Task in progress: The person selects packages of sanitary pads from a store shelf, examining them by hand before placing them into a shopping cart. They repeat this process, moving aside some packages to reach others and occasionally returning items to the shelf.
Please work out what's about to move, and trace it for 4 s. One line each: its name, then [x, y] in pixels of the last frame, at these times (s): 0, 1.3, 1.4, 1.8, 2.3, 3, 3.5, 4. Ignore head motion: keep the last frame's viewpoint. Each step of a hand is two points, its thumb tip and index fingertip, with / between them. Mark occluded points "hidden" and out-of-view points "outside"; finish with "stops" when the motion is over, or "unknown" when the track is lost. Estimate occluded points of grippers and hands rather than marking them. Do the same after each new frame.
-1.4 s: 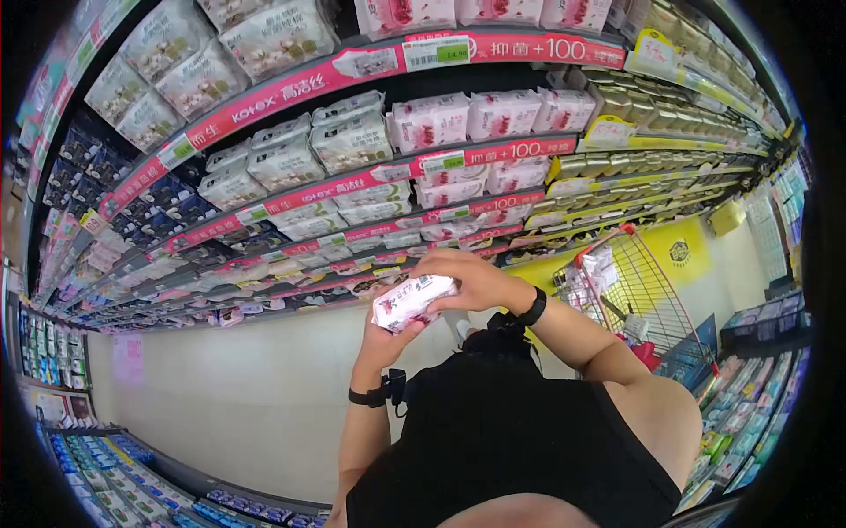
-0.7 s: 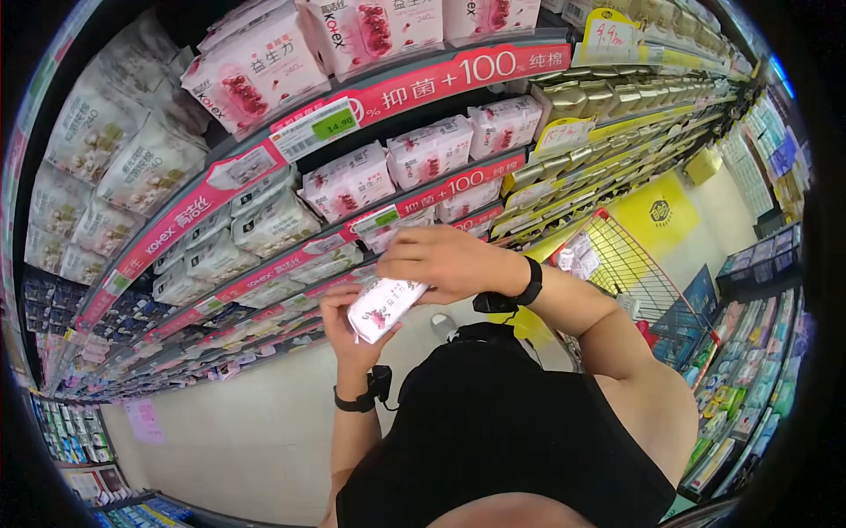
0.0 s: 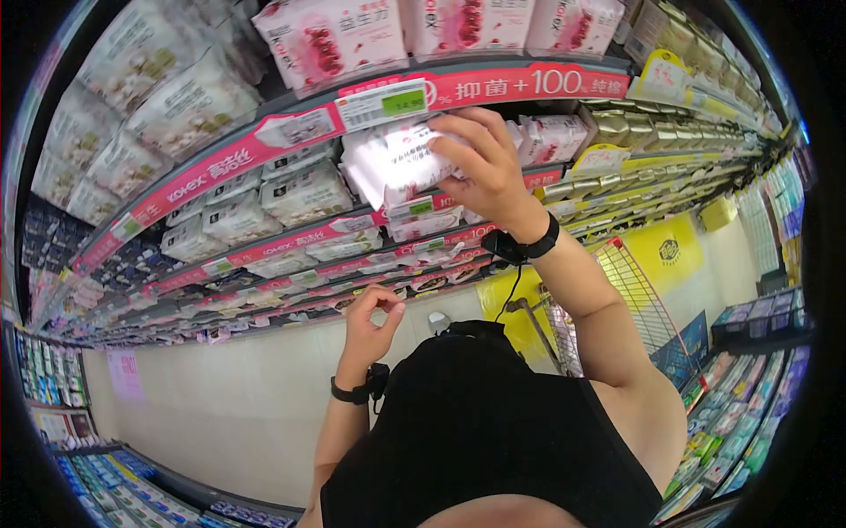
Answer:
pink sanitary pad pack: [400, 161] [377, 132] [377, 132] [376, 130] [383, 125] stops
left hand: [402, 305]/[395, 302] [407, 351]/[401, 348] [409, 355]/[402, 351] [408, 384]/[402, 378] [424, 425]/[416, 430] [521, 397]/[512, 398] [608, 371]/[611, 367] [604, 357]/[601, 359]
right hand: [447, 168]/[435, 144] [413, 130]/[386, 114] [415, 134]/[386, 115] [416, 128]/[391, 107] [515, 307]/[529, 290] [570, 358]/[571, 348] [628, 337]/[626, 337] [582, 354]/[583, 352]

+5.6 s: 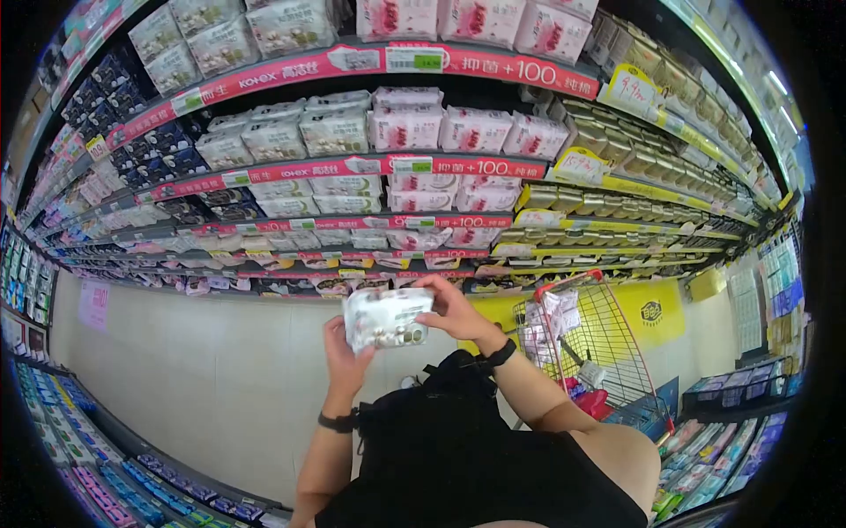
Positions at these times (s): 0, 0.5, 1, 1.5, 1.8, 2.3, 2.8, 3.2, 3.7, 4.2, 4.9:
white cotton-print sanitary pad pack: [387, 318] [293, 259] [237, 181] [203, 133] [208, 125] [219, 123] [213, 126] stops
left hand: [375, 345]/[350, 318] [287, 291]/[271, 283] [248, 221]/[215, 201] [194, 178]/[176, 152] [197, 169]/[188, 139] [205, 206]/[203, 194] [195, 242]/[194, 236] [202, 256]/[202, 250] [257, 279]/[258, 277] [399, 359]/[402, 353] [517, 458]/[524, 455]
right hand: [416, 321]/[414, 290] [325, 255]/[324, 235] [270, 204]/[265, 157] [227, 151]/[231, 117] [226, 137]/[242, 102] [234, 126]/[244, 102] [227, 131]/[238, 106] [234, 139]/[242, 99] [261, 283]/[269, 266] [399, 353]/[410, 354] [515, 453]/[519, 451]

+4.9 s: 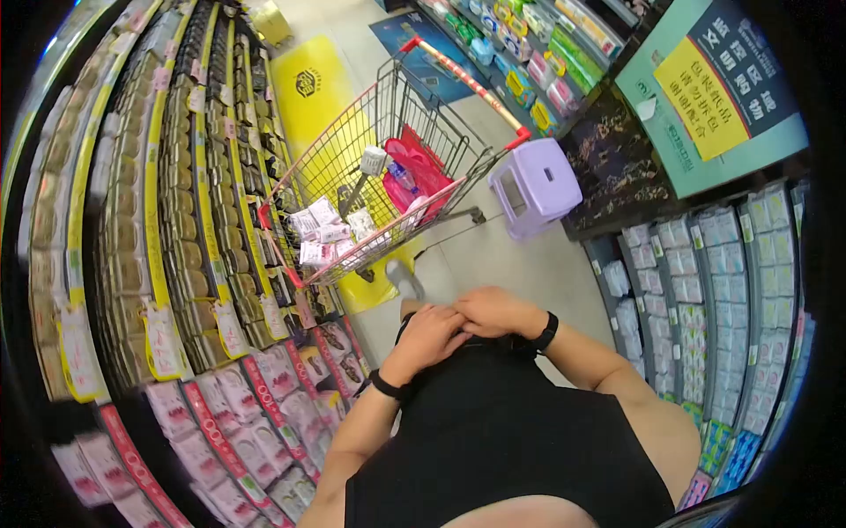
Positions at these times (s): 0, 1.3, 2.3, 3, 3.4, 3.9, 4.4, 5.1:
white cotton-print sanitary pad pack: [361, 224] [367, 227] [333, 240] [388, 462] outside outside outside outside
left hand: [468, 335]/[464, 324] [366, 227]/[361, 221] [362, 249]/[333, 251] [387, 491]/[371, 483] outside outside outside outside
right hand: [465, 327]/[463, 316] [376, 199]/[385, 196] [358, 234]/[337, 224] [356, 452]/[358, 444] outside outside outside outside

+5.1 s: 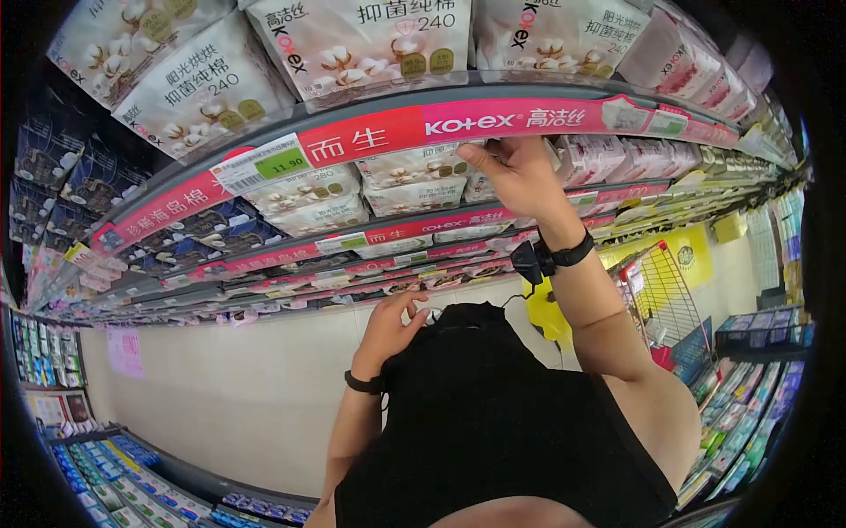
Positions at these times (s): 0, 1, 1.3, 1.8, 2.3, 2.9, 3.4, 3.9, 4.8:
white cotton-print sanitary pad pack: [655, 331] [655, 331] [655, 331] [655, 331] [655, 331] [655, 331] [656, 331] [638, 318] [692, 325]
left hand: [427, 312]/[423, 299] [392, 371]/[393, 357] [425, 393]/[431, 380] [504, 404]/[512, 394] [621, 428]/[630, 409] [683, 407]/[686, 407] [665, 344]/[665, 338] [644, 341]/[646, 334] [699, 352]/[711, 338]
right hand: [460, 151]/[464, 120] [479, 270]/[494, 255] [434, 406]/[433, 384] [504, 413]/[507, 384] [616, 408]/[609, 405] [551, 473]/[547, 471] [594, 449]/[589, 449] [575, 465]/[570, 463] [607, 454]/[603, 455]

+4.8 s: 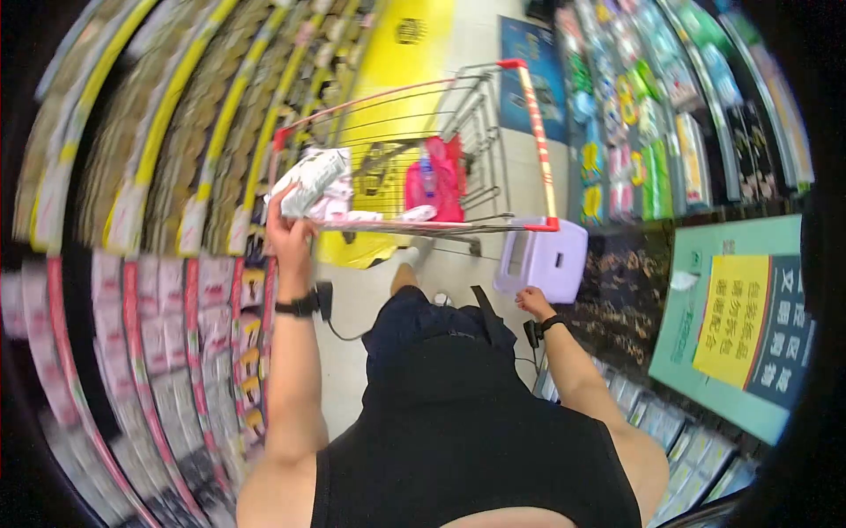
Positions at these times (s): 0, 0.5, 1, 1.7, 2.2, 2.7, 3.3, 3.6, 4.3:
white cotton-print sanitary pad pack: [307, 182] [293, 393] [250, 453] [215, 474] [128, 420] [115, 409] [113, 404] [114, 412] [117, 417]
left hand: [305, 218]/[293, 185] [274, 427]/[258, 407] [226, 490]/[238, 480] [217, 494]/[200, 487] [180, 464]/[165, 454] [173, 455]/[167, 451] [180, 464]/[175, 461] [182, 468]/[177, 464] [188, 473]/[183, 470]
right hand: [516, 292]/[515, 296] [308, 417]/[276, 390] [245, 468]/[240, 456] [212, 477]/[203, 465] [132, 429]/[107, 411] [112, 414]/[93, 393] [110, 404]/[96, 391] [107, 410]/[95, 394] [112, 414]/[100, 399]

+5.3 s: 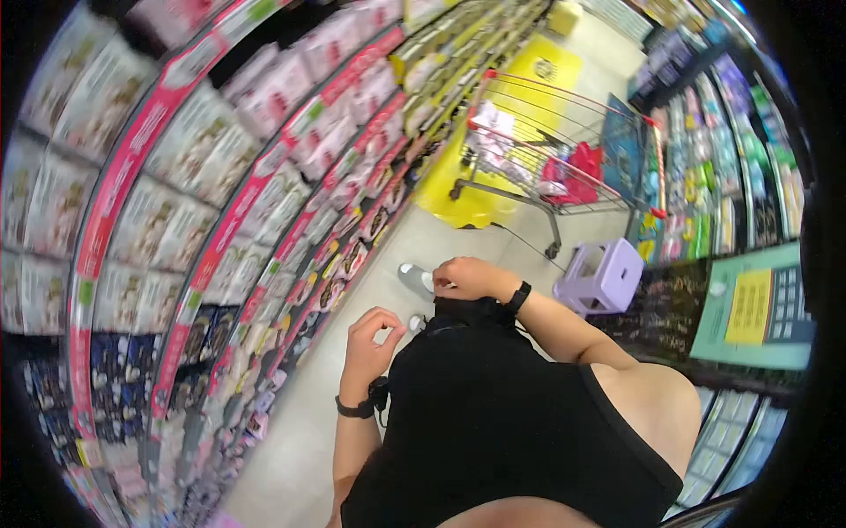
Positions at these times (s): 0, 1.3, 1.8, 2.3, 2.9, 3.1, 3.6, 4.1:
pink sanitary pad pack: [551, 189] [551, 189] [551, 189] [554, 192] [550, 183] [570, 162] [587, 177] [592, 187]
left hand: [405, 326]/[398, 327] [639, 178]/[639, 175] [612, 152]/[609, 151] [560, 197]/[551, 184] [556, 180]/[550, 178] [570, 158]/[567, 156] [592, 170]/[590, 157] [588, 187]/[585, 170]
right hand: [442, 291]/[442, 282] [618, 226]/[619, 223] [630, 170]/[632, 167] [600, 192]/[600, 192] [597, 192]/[598, 191] [594, 185]/[600, 180] [595, 185]/[598, 186] [605, 170]/[594, 166]

